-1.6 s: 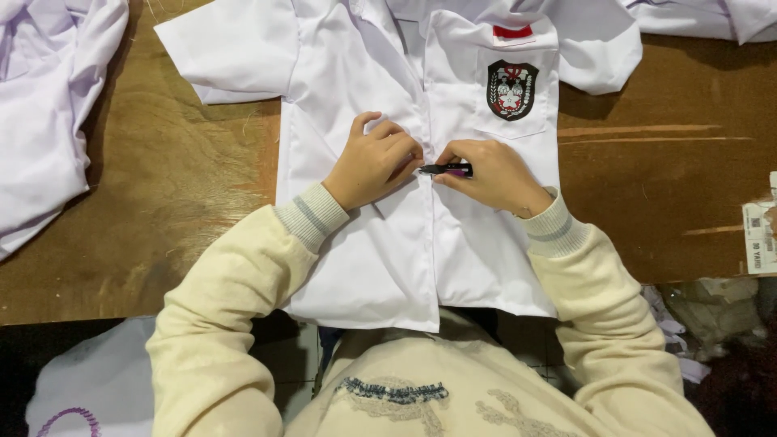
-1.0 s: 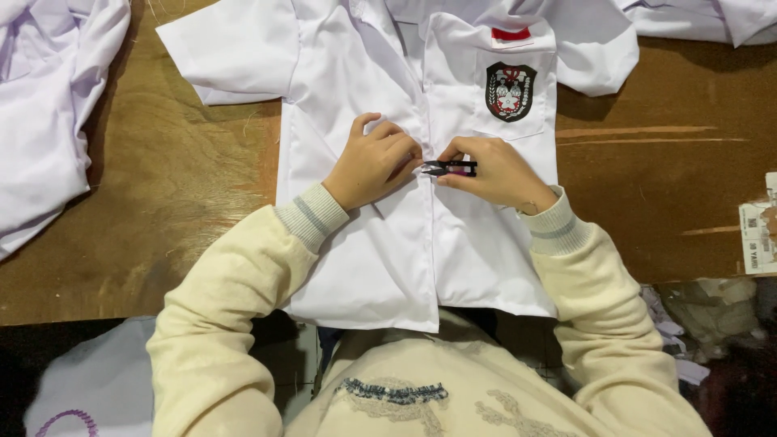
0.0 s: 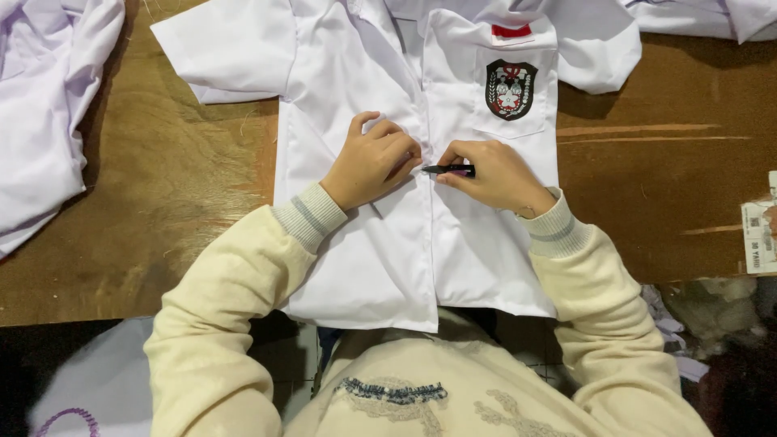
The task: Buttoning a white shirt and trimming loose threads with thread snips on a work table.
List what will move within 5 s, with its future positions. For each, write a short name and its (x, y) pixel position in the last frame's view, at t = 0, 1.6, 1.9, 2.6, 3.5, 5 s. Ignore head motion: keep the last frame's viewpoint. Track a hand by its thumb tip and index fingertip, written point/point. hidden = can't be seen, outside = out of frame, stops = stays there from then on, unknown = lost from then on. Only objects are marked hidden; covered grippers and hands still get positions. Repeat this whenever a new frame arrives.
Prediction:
black and magenta thread snips: (450, 169) (479, 124) (455, 147) (440, 163) (439, 162) (417, 203)
right hand: (442, 180)/(443, 166) (462, 133)/(476, 112) (428, 176)/(442, 154) (423, 181)/(436, 160) (424, 178)/(435, 157) (425, 201)/(411, 184)

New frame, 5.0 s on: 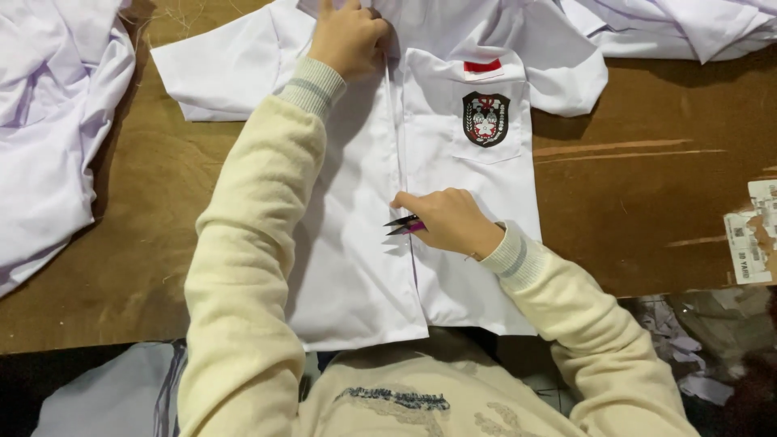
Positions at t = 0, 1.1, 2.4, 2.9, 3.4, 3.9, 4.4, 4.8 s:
black and magenta thread snips: (407, 225) (444, 166) (424, 103) (415, 124) stops
left hand: (377, 54)/(378, 48) (396, 131)/(393, 119) (388, 111)/(386, 108) stops
right hand: (415, 223)/(401, 207) (426, 181)/(419, 155) (410, 108)/(411, 90) (408, 134)/(405, 113) stops

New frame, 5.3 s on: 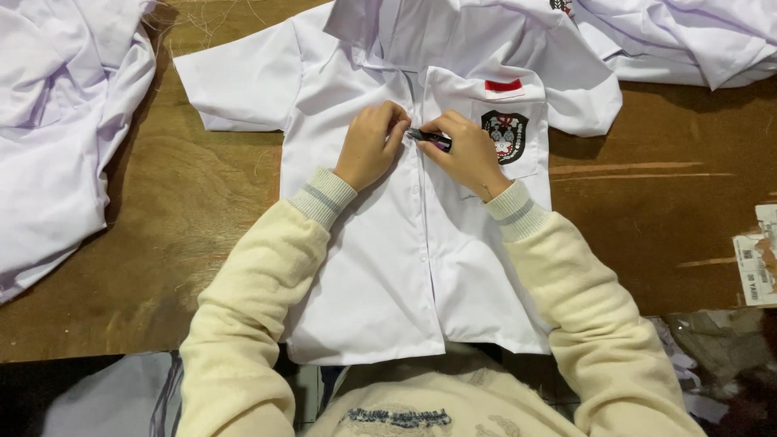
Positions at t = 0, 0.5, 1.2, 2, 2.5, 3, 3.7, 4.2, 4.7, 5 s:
black and magenta thread snips: (430, 138) (430, 137) (441, 128) (441, 126) (409, 218) (401, 269) (413, 312) (459, 247) (429, 113) (428, 116)
left hand: (406, 122)/(403, 121) (407, 121)/(403, 121) outside (294, 12)/(286, 10) (365, 34)/(344, 33) outside (420, 138)/(414, 85) (423, 155)/(414, 82) (430, 160)/(416, 83) (431, 158)/(416, 80)
right hand: (422, 144)/(423, 131) (423, 143)/(422, 133) (430, 134)/(430, 124) (424, 138)/(431, 131) (398, 235)/(433, 227) (410, 281)/(418, 270) (413, 319)/(410, 282) (437, 260)/(439, 222) (425, 117)/(420, 105) (416, 121)/(420, 110)

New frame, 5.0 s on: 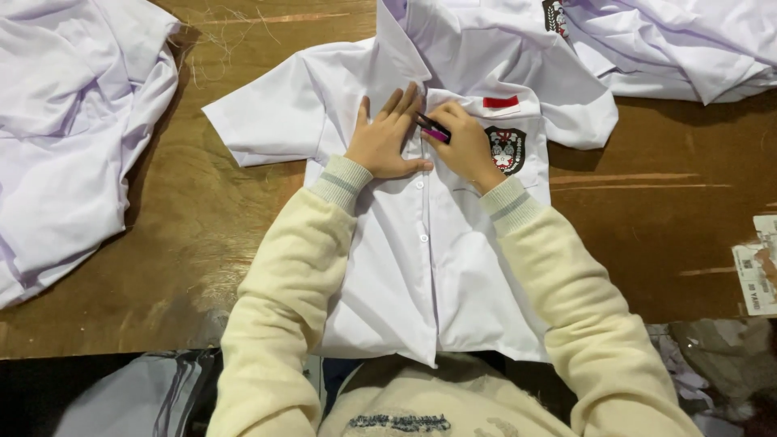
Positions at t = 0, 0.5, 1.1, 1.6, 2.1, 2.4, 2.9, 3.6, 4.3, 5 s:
left hand: (436, 167)/(422, 93) (432, 155)/(419, 109) (420, 150)/(409, 142) (414, 139)/(407, 137) (405, 129)/(407, 116) (404, 121)/(406, 109) (415, 122)/(413, 116) (422, 123)/(416, 121) (416, 129)/(415, 124) (413, 127)/(413, 124)
right hand: (422, 132)/(426, 121) (421, 132)/(425, 124) (425, 131)/(425, 124) (424, 130)/(426, 122) (424, 141)/(427, 112) (437, 134)/(434, 119) (434, 143)/(438, 131) (428, 142)/(427, 129) (429, 144)/(428, 133) (429, 148)/(429, 131)

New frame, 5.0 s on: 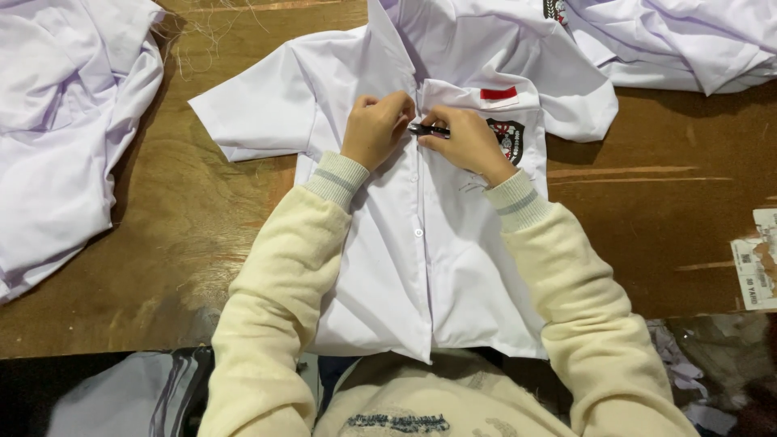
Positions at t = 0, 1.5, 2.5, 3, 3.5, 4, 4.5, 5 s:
black and magenta thread snips: (430, 130) (433, 116) (450, 176) (426, 329) (427, 388) (466, 363) (464, 102) (440, 114)
left hand: (406, 119)/(407, 117) outside (327, 39)/(318, 25) (388, 64)/(389, 38) (417, 65)/(418, 40) (407, 88)/(414, 81) (424, 145)/(415, 105) (424, 147)/(412, 108)
right hand: (423, 141)/(424, 124) (435, 127)/(433, 118) (428, 206)/(453, 190) (414, 338)/(435, 325) (431, 389)/(433, 382) (449, 373)/(461, 356) (441, 122)/(456, 111) (414, 130)/(435, 115)

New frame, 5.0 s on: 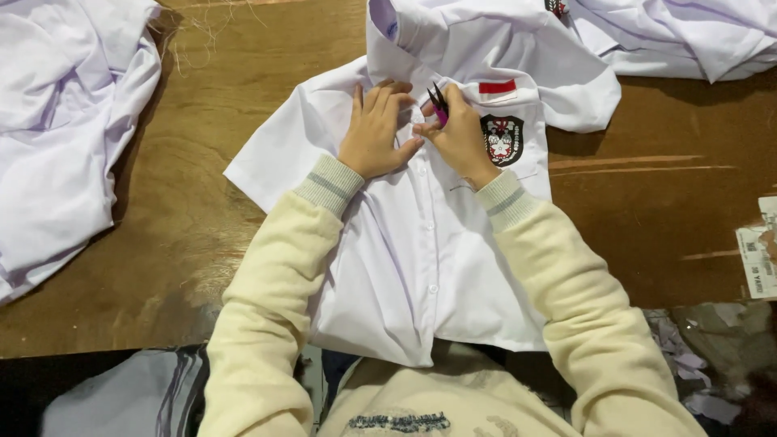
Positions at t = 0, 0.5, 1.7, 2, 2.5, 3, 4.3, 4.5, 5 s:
black and magenta thread snips: (439, 107) (449, 103) (449, 103) (435, 118) (432, 126) (427, 123) (445, 100) (450, 97) (449, 112)
left hand: (424, 141)/(411, 102) (417, 128)/(411, 110) (407, 108)/(401, 109) (407, 107)/(403, 109) (407, 108)/(404, 112) (406, 111)/(404, 113) outside outside (419, 135)/(428, 105)
right hand: (413, 124)/(434, 108) (432, 109)/(442, 108) (437, 102)/(440, 99) (425, 127)/(423, 103) (422, 136)/(433, 121) (420, 131)/(428, 121) (447, 110)/(449, 104) (449, 107)/(443, 100) (432, 132)/(436, 109)

